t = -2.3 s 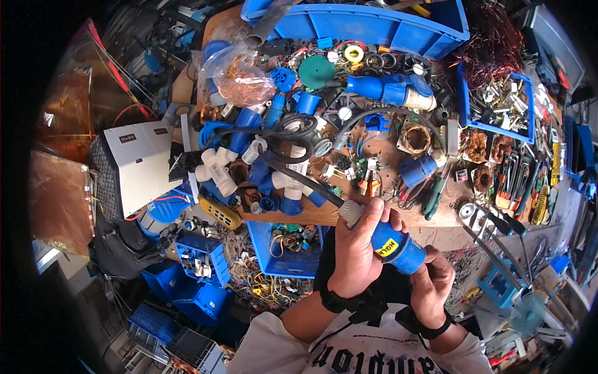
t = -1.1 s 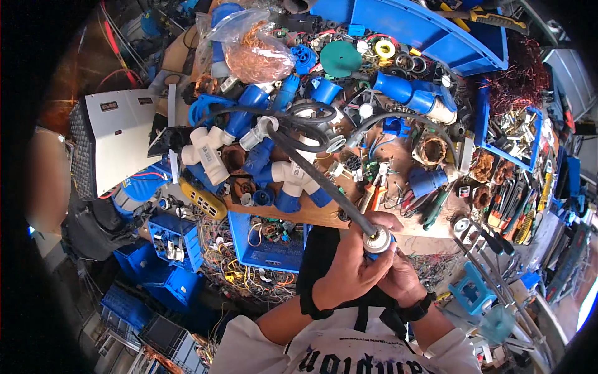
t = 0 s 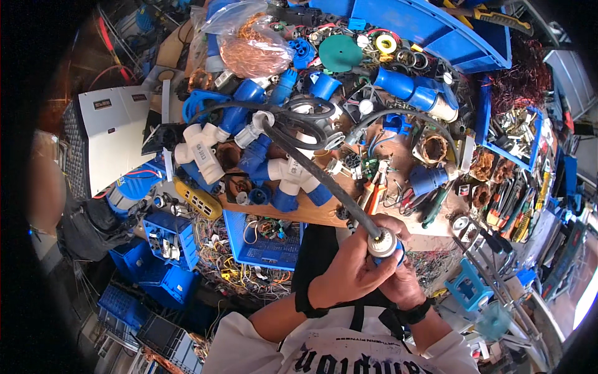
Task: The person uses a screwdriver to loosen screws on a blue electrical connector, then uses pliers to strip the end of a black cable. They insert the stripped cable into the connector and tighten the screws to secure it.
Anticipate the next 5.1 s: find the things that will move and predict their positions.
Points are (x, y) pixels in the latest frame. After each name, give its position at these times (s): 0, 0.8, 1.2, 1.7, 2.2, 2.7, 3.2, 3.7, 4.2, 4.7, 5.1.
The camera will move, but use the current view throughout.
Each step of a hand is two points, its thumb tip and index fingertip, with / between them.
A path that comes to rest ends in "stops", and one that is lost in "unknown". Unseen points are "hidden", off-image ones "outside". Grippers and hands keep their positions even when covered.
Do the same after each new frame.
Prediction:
blue connector with yellow label: (386, 251) (396, 254) (397, 256) (396, 255) (394, 253) (392, 253) (391, 254) (388, 256) (389, 256) (389, 257) (387, 261)
thick black cable: (322, 178) (328, 185) (329, 184) (328, 184) (335, 174) (332, 178) (331, 178) (328, 182) stops
left hand: (398, 255)/(396, 231) (405, 257)/(403, 232) (405, 257)/(404, 233) (406, 255)/(404, 231) (412, 258)/(407, 231) (417, 256)/(407, 239) (414, 256)/(404, 240) (410, 256)/(400, 243) (415, 258)/(405, 242) (412, 258)/(403, 244) (409, 260)/(399, 247)
right hand: (397, 259)/(380, 241) (407, 270)/(396, 274) (407, 272)/(398, 271) (406, 270)/(401, 271) (401, 271)/(395, 275) (405, 271)/(399, 271) (406, 271)/(397, 271) (406, 272)/(396, 273) (406, 275)/(397, 264) (403, 273)/(397, 270) (407, 273)/(395, 272)

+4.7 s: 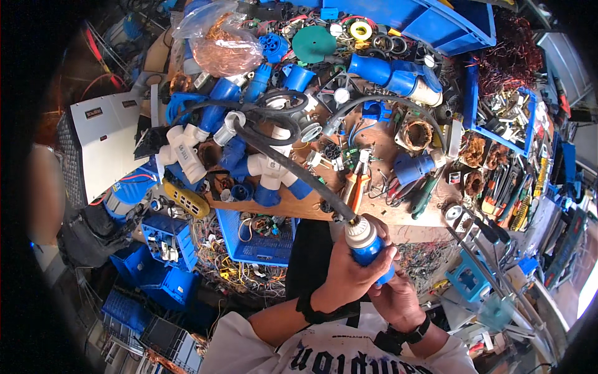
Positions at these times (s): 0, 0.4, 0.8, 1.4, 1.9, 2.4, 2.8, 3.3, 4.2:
blue connector with yellow label: (369, 250) (366, 254) (362, 257) (347, 265) (341, 266) (324, 264) (325, 259) (318, 269) (293, 284)
thick black cable: (301, 175) (298, 176) (292, 176) (232, 176) (243, 169) (280, 181) (272, 183) (272, 192) (270, 181)
left hand: (393, 250)/(381, 236) (390, 252)/(379, 239) (381, 260)/(373, 240) (360, 275)/(351, 255) (356, 272)/(342, 249) (344, 266)/(337, 255) (339, 257)/(332, 246) (336, 275)/(329, 260) (308, 298)/(310, 279)
right hand: (387, 267)/(381, 263) (393, 266)/(381, 266) (362, 232)/(352, 222) (309, 223)/(311, 245) (310, 223)/(302, 234) (411, 217)/(403, 211) (403, 228)/(401, 219) (356, 212)/(366, 199) (363, 206)/(370, 196)

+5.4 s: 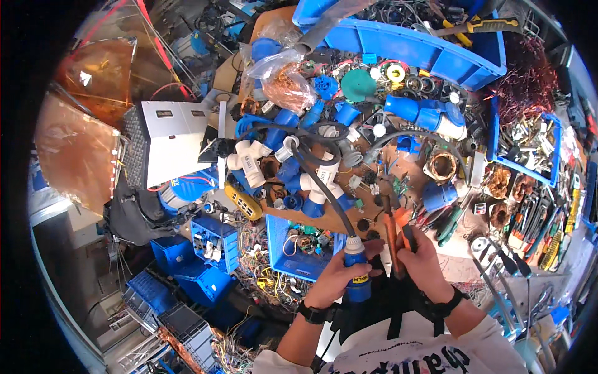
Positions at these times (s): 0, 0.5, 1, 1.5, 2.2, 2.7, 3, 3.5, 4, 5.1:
blue connector with yellow label: (357, 271) (360, 279) (359, 283) (367, 285) (400, 222) (394, 225) stops
thick black cable: (325, 191) (326, 196) (332, 196) (341, 201) (347, 186) (340, 192) stops
orange-handled pliers: (396, 223) (389, 225) (386, 228) (391, 228) (458, 214) (442, 228) (431, 238) (435, 225) (436, 218) (446, 246)
left hand: (369, 267)/(374, 247) (366, 272)/(368, 268) (371, 273)/(377, 272) (379, 274)/(382, 268) (404, 213)/(402, 212) (392, 239)/(376, 225) (400, 244)/(400, 242) (430, 239)/(428, 250) (408, 239)/(399, 243) (419, 270)/(422, 272)
right hand: (399, 253)/(400, 238) (391, 254)/(388, 242) (395, 259)/(390, 247) (400, 256)/(397, 244) (448, 246)/(453, 238) (432, 257)/(434, 250) (429, 256)/(428, 249) (434, 245)/(433, 237) (447, 255)/(447, 247) (434, 293)/(441, 234)

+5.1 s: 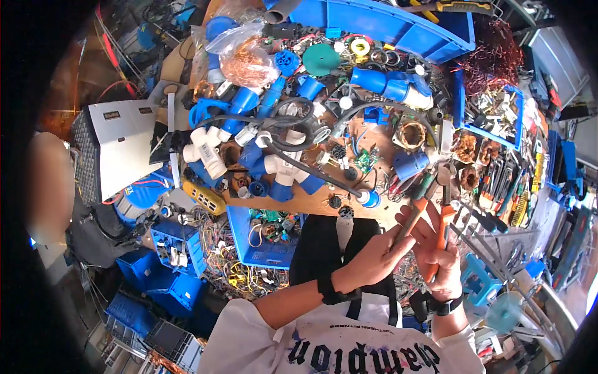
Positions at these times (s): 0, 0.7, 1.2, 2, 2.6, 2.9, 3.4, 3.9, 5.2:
blue connector with yellow label: (369, 198) (366, 199) (322, 257) (306, 268) (294, 286) (298, 282) (302, 285) (328, 271) (373, 239)
thick black cable: (313, 172) (313, 175) (286, 200) (251, 229) (229, 247) (236, 239) (239, 242) (269, 214) (316, 182)
orange-handled pliers: (434, 210) (415, 220) (379, 242) (336, 263) (335, 263) (335, 262) (358, 257) (394, 199) (368, 190)
left hand: (408, 238)/(409, 240) (373, 201)/(360, 195) (335, 251)/(327, 247) (319, 269)/(314, 258) (305, 282)/(310, 280) (310, 281)/(313, 275) (298, 289)/(314, 260) (329, 278)/(330, 242) (379, 245)/(366, 212)
right hand: (432, 257)/(426, 200) (423, 256)/(416, 218) (402, 270)/(380, 241) (370, 289)/(339, 254) (369, 289)/(340, 256) (370, 287)/(341, 257) (386, 285)/(359, 254) (393, 221)/(396, 197) (374, 271)/(379, 231)

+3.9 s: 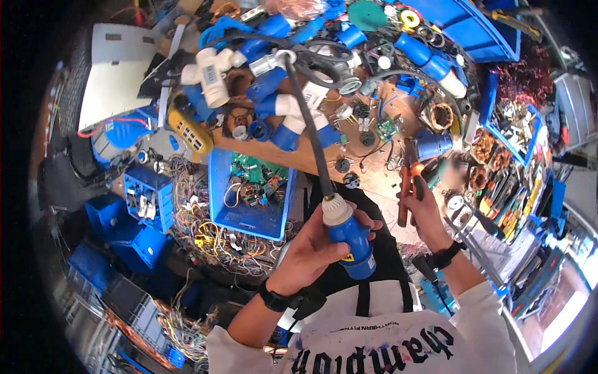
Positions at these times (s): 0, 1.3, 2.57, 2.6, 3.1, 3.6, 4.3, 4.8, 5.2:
blue connector with yellow label: (349, 238) (420, 205) (397, 219) (394, 220) (389, 220) (390, 205) (388, 218) stops
thick black cable: (311, 129) (382, 111) (355, 115) (350, 114) (333, 117) (346, 114) (345, 107) (357, 110) (353, 112)
orange-handled pliers: (410, 176) (386, 158) stops
white gland nut: (286, 58) (286, 58) (286, 58) (286, 58) (283, 67) (315, 96) (378, 182) stops
left hand: (349, 249)/(352, 203) (412, 215)/(400, 175) (308, 114)/(337, 122) (290, 99)/(323, 110) (275, 52)/(285, 69) (294, 83)/(316, 94) (364, 182)/(372, 167) (375, 185)/(372, 162) (376, 186)/(376, 167)
right hand: (405, 200)/(410, 176) (390, 249)/(399, 205) (381, 256)/(381, 223) (380, 256)/(382, 220) (383, 251)/(386, 220) (375, 235)/(386, 204) (366, 251)/(381, 220) (370, 254)/(383, 218) (368, 257)/(374, 225)

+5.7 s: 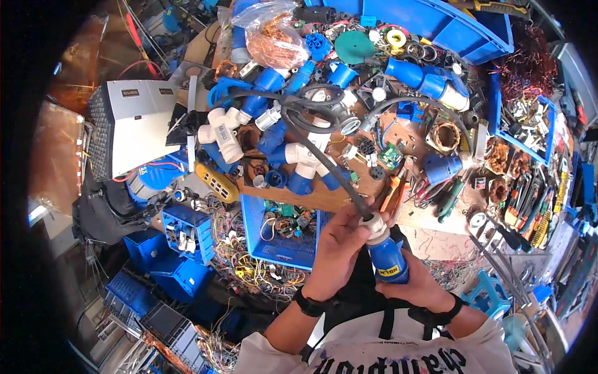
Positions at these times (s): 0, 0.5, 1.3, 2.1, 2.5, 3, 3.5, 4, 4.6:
white gland nut: (373, 225) (369, 228) (371, 225) (370, 227) (374, 228) (367, 238) (367, 236) (362, 236) (358, 233)
left hand: (366, 228)/(373, 206) (356, 229)/(373, 208) (355, 223)/(361, 205) (364, 231)/(369, 202) (361, 233)/(370, 202) (351, 238)/(369, 205) (353, 235)/(368, 209) (338, 203)/(363, 201) (345, 214)/(368, 215)
right hand: (376, 289)/(380, 261) (375, 294)/(379, 265) (373, 288)/(381, 258) (374, 289)/(381, 258) (373, 290)/(381, 260) (378, 301)/(374, 282) (373, 298)/(376, 269) (370, 295)/(380, 260) (369, 299)/(372, 266)

